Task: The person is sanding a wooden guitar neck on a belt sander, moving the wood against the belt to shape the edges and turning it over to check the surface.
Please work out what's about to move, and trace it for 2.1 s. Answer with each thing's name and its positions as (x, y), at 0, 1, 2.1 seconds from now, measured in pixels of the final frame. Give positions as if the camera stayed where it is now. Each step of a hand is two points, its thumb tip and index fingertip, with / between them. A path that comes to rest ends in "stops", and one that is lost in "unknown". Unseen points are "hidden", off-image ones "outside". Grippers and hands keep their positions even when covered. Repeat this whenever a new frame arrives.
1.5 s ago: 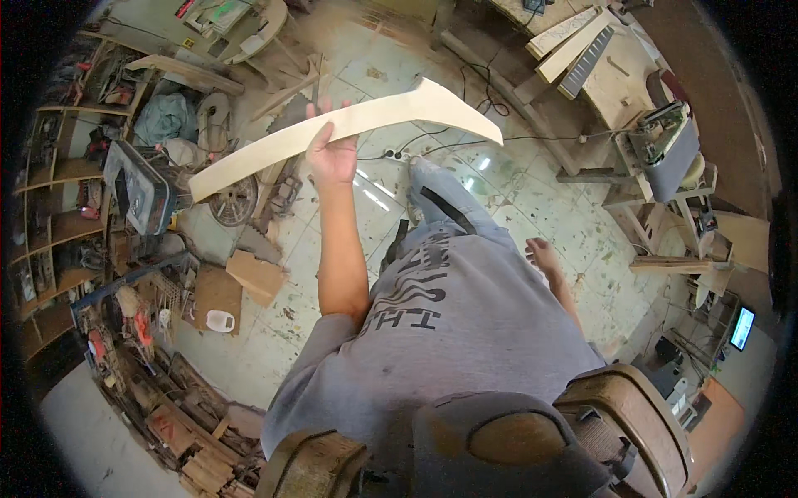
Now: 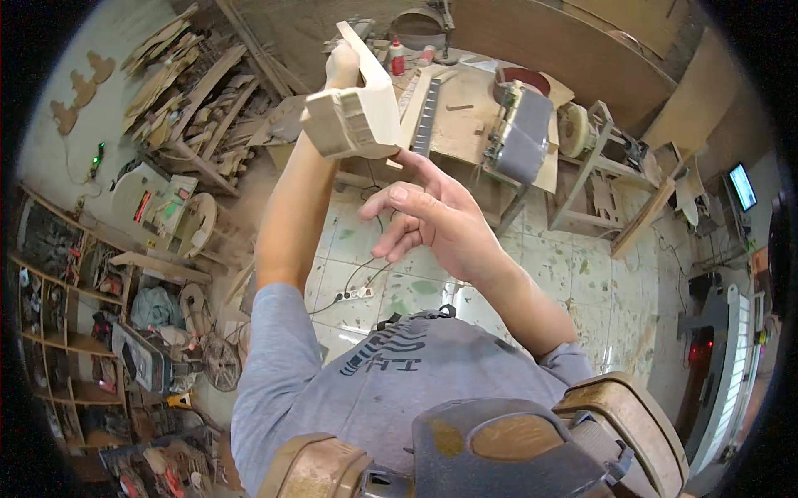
pale wooden guitar neck: (368, 85) (446, 42) (406, 190)
left hand: (342, 48)/(376, 66) (452, 16)/(452, 21) (412, 179)/(418, 160)
right hand: (400, 189)/(393, 158) (505, 152)/(477, 117) (523, 377)/(519, 380)

